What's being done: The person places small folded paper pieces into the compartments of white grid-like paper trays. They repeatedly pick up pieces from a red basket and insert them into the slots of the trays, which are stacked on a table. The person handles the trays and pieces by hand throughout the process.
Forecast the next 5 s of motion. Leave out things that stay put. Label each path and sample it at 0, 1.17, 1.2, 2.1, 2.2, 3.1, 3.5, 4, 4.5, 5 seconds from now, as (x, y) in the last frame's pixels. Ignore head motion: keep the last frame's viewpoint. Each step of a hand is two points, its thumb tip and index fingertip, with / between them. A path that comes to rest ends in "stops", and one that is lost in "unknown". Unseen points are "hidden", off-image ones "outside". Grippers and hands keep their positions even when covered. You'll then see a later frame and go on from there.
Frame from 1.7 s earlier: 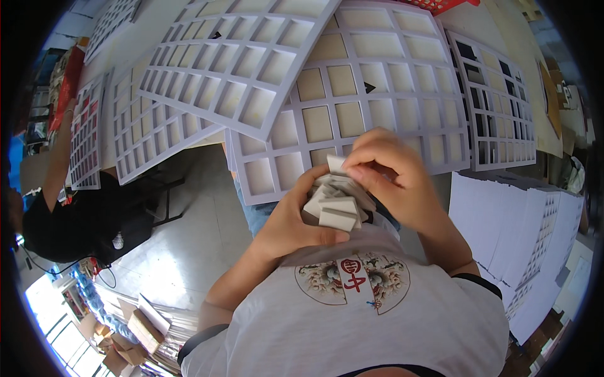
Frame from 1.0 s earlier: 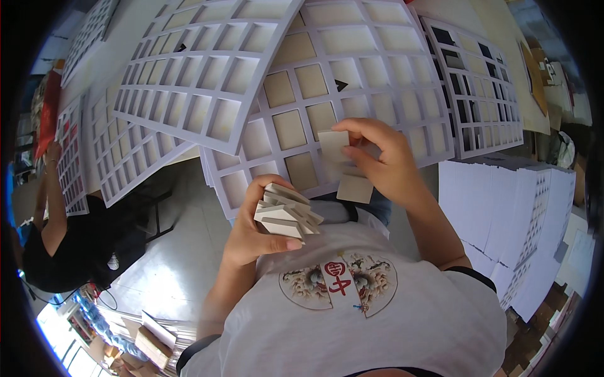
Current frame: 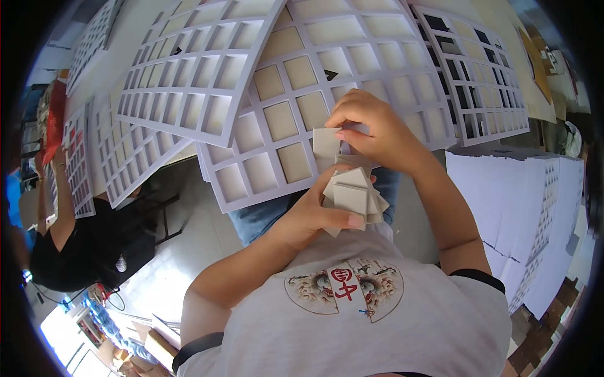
handful of beige cardboard pieces: (353, 196) (341, 213) (340, 212) (348, 199) (346, 194) (356, 178) (354, 165) (351, 147) (354, 136) (344, 148)
beige cardboard piece: hidden hidden hidden hidden hidden hidden hidden (378, 119) (392, 94) (460, 96)
left hand: (359, 223)/(362, 174) (346, 253)/(355, 200) (346, 253)/(355, 200) (348, 242)/(358, 174) (348, 238)/(355, 162) (362, 213)/(366, 156) (366, 197)/(363, 147) (370, 169)/(361, 134) (369, 144)/(357, 112) (353, 159)/(346, 125)
right hand: (342, 135)/(336, 130) (374, 142)/(369, 122) (373, 143)/(369, 123) (399, 127)/(397, 119) (400, 131)/(398, 120) (428, 133)/(431, 126) (414, 137)/(419, 130) (381, 125)/(377, 117) (401, 96)/(392, 96) (466, 89)/(464, 81)

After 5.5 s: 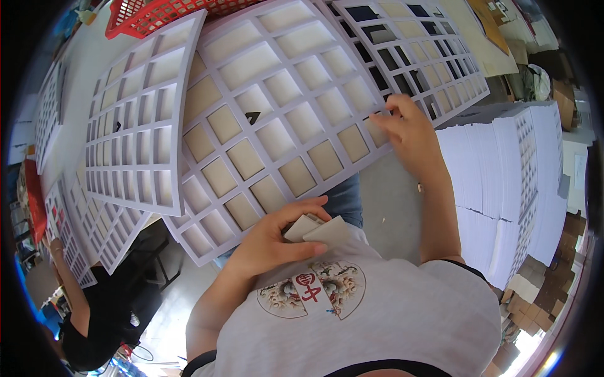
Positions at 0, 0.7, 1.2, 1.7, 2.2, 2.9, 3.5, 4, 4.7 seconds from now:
white grid tray with black triangle mark: (137, 135) (128, 133) (262, 122) (222, 161) (222, 161) (210, 125) (218, 122) stops
handful of beige cardboard pieces: (316, 231) (152, 285) (140, 273) (207, 253) (205, 265) (183, 250) (210, 249) (255, 238) (233, 242)
beige cardboard piece: hidden hidden hidden (209, 220) (267, 226) (227, 197) (215, 204) stops
beige cardboard piece: hidden hidden hidden hidden hidden hidden hidden (212, 209) (242, 193)
left hand: (322, 251)/(327, 222) (147, 304)/(137, 262) (136, 295)/(132, 248) (215, 256)/(203, 227) (204, 267)/(200, 240) (173, 249)/(176, 223) (208, 250)/(204, 221) (270, 252)/(258, 210) (248, 252)/(232, 217)
right hand: (388, 129)/(380, 119) (162, 124)/(183, 85) (391, 74)/(384, 52) (219, 219)/(204, 202) (283, 234)/(262, 217) (257, 213)/(239, 204) (239, 230)/(220, 209) (226, 210)/(220, 195) (264, 194)/(252, 187)

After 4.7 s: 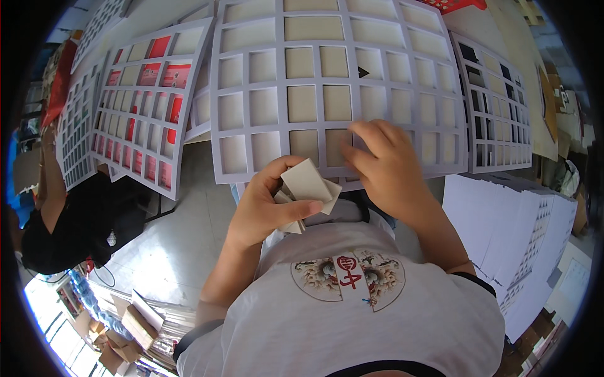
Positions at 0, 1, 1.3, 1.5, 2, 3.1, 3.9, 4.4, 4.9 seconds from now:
handful of beige cardboard pieces: (306, 192) (333, 194) (345, 192) (346, 194) (343, 191) (364, 194) (343, 202) (350, 106) (387, 192)
beige cardboard piece: hidden hidden (395, 156) (408, 145) (400, 148) (407, 148) stops
beige cardboard piece: hidden hidden hidden hidden hidden (441, 140) (433, 148) stops
beige cardboard piece: hidden hidden hidden hidden hidden hidden hidden (434, 145) (456, 162)
left hand: (320, 208)/(313, 167) (347, 200)/(343, 170) (362, 199)/(360, 173) (360, 197)/(359, 175) (349, 183)/(356, 162) (380, 166)/(379, 158) (359, 176)/(360, 168) (339, 72)/(337, 73) (404, 182)/(402, 176)
right hand: (357, 158)/(351, 147) (382, 180)/(379, 153) (405, 163)/(398, 134) (419, 141)/(414, 128) (411, 147)/(410, 141) (448, 136)/(447, 127) (393, 202)/(398, 161) (393, 154)/(395, 119) (459, 157)/(457, 140)

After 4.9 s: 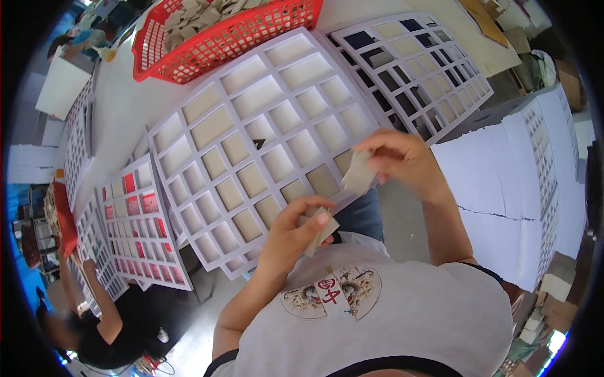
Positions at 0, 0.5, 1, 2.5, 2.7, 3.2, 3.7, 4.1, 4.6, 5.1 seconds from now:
white grid tray with red and pink print: (135, 226) (135, 226) (135, 226) (141, 220) (231, 155) (253, 159) stops
handful of beige cardboard pieces: (319, 229) (332, 226) (333, 226) (169, 336) (176, 301) (282, 278) (251, 275) (256, 266) (267, 249) (266, 250)
beige cardboard piece: (360, 173) (378, 148) (372, 148) (276, 212) hidden hidden hidden hidden hidden hidden
beige cardboard piece: hidden hidden hidden hidden hidden (274, 262) (244, 225) stops
beige cardboard piece: hidden hidden hidden hidden hidden hidden hidden hidden (267, 238) (273, 209)
left hand: (327, 215)/(331, 207) (333, 225)/(337, 224) (331, 225)/(335, 222) (167, 337)/(178, 331) (176, 306)/(183, 299) (282, 267)/(283, 265) (254, 268)/(248, 249) (272, 274)/(243, 228) (286, 257)/(259, 221) (280, 255)/(266, 236)
right hand: (373, 160)/(361, 147) (384, 135)/(377, 128) (386, 184)/(373, 161) (176, 224)/(169, 178) (357, 122)/(339, 87) (276, 234)/(265, 228) (254, 209)/(243, 205) (267, 257)/(256, 243) (277, 227)/(267, 215) (291, 195)/(275, 193)

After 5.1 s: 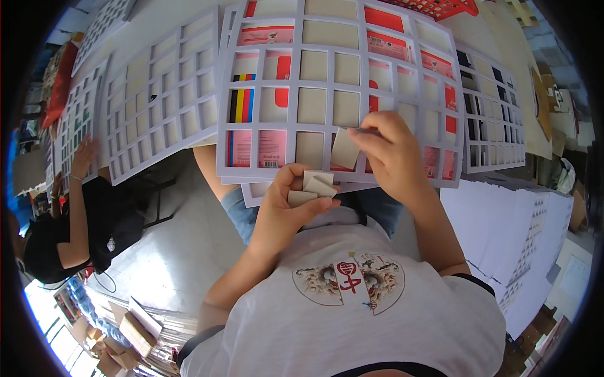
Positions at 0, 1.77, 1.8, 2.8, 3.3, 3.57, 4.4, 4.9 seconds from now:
white grid tray with green print: (75, 127) (75, 127) (75, 127) (75, 127) (75, 127) (75, 127) (75, 127) (142, 113)
handful of beige cardboard pieces: (312, 188) (345, 194) (345, 194) (356, 181) hidden hidden hidden hidden
beige cardboard piece: hidden (396, 165) (407, 151) (406, 158) (403, 153) stops
beige cardboard piece: hidden hidden hidden hidden (376, 193) (438, 160) (428, 149) (428, 149)
left hand: (328, 200)/(320, 173) (360, 199)/(360, 177) (360, 202)/(362, 178) (355, 191)/(361, 172) (371, 201)/(374, 191) (386, 204)/(405, 183) (379, 186)/(402, 170) (141, 175)/(127, 181)
right hand: (365, 144)/(357, 134) (409, 170)/(410, 151) (415, 162)/(415, 146) (415, 166)/(415, 150) (403, 193)/(401, 178) (442, 165)/(443, 154) outside outside

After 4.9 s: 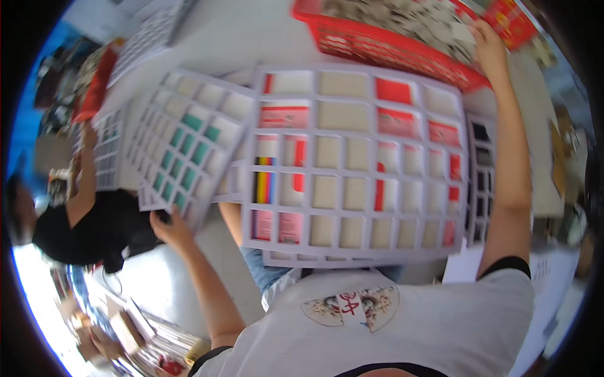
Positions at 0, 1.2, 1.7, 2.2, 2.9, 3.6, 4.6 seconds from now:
white grid tray with green print: (181, 146) (152, 141) (387, 153) (373, 167) (372, 170) (372, 169) (391, 195)
handful of beige cardboard pieces: hidden hidden hidden hidden hidden (468, 49) (372, 95)
beige cardboard piece: (463, 32) (450, 237) hidden hidden hidden hidden hidden
left hand: (175, 206)/(161, 207) (156, 258)/(161, 236) (378, 321)/(395, 306) (262, 196)/(240, 166) (261, 204)/(247, 174) (263, 212)/(251, 185) (393, 103)/(392, 88)
right hand: (470, 33)/(468, 28) (453, 241)/(458, 225) (471, 220)/(488, 179) (465, 66)/(467, 49) (458, 78)/(449, 46) (464, 46)/(466, 20) (404, 115)/(409, 71)

